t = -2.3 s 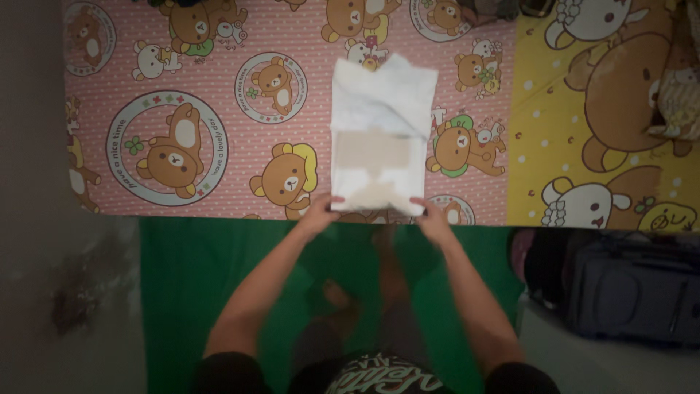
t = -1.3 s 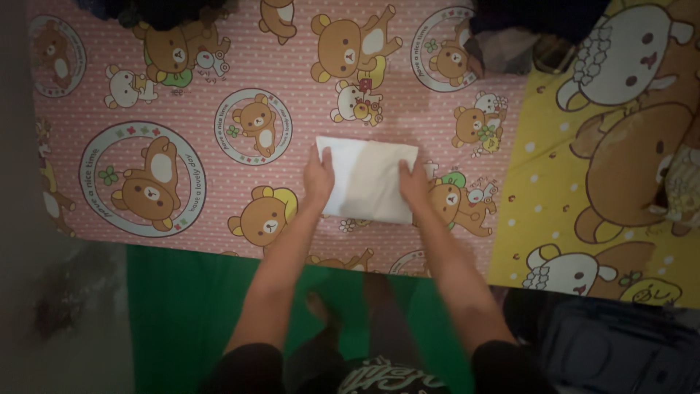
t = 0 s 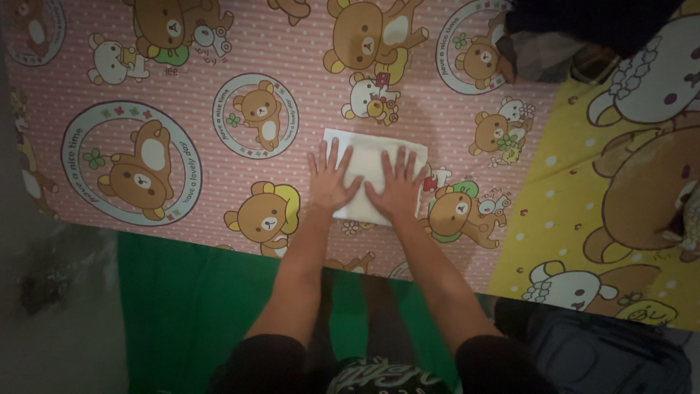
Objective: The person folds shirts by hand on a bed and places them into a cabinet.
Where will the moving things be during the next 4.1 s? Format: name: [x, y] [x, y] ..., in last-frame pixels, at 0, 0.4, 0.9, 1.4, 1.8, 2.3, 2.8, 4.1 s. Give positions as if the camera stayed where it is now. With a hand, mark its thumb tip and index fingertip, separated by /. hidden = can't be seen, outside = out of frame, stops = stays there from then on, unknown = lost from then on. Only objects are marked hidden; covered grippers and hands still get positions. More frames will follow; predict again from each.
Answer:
white shirt: [374, 177] [374, 177] [374, 177] [379, 181] [359, 202] [332, 269] outside outside
left hand: [360, 177]/[350, 145] [355, 180]/[340, 152] [364, 208]/[361, 181] [305, 224]/[288, 208] [345, 222]/[353, 214] [338, 251]/[344, 219] outside/[340, 386] outside
right hand: [367, 183]/[386, 151] [388, 189]/[410, 166] [380, 203]/[398, 178] [408, 208]/[425, 194] [384, 241]/[387, 224] [395, 296]/[378, 288] outside outside/[254, 381]

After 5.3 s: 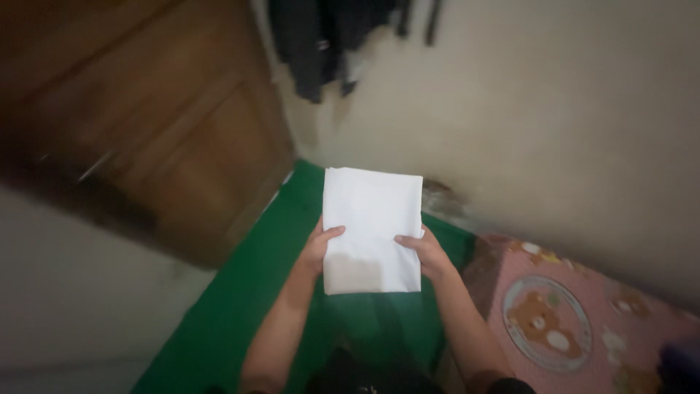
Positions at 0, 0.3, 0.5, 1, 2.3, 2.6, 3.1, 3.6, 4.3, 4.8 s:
white shirt: [373, 231] [277, 216] [200, 208] [80, 196] outside outside outside outside outside outside
left hand: [342, 230]/[340, 207] [252, 225]/[252, 205] [186, 227]/[186, 209] [102, 241]/[90, 233] outside outside outside outside outside outside
right hand: [398, 239]/[395, 221] [313, 211]/[305, 199] [249, 201]/[236, 192] [148, 185]/[133, 193] outside outside outside outside outside outside

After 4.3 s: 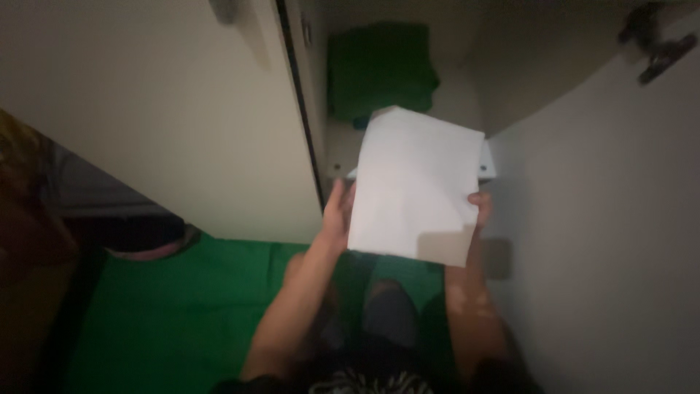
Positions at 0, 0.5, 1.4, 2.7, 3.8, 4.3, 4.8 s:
white shirt: [416, 188] [470, 59] [469, 13] outside stops
left hand: [340, 180]/[375, 174] [384, 77]/[385, 80] [374, 88]/[385, 89] [372, 94]/[390, 93] [378, 251]/[382, 242] [355, 239]/[360, 229] unknown
right hand: [471, 195]/[450, 161] [470, 45]/[455, 48] [369, 62]/[383, 39] [414, 68]/[421, 46] [382, 246]/[374, 246] [366, 238]/[358, 230] unknown

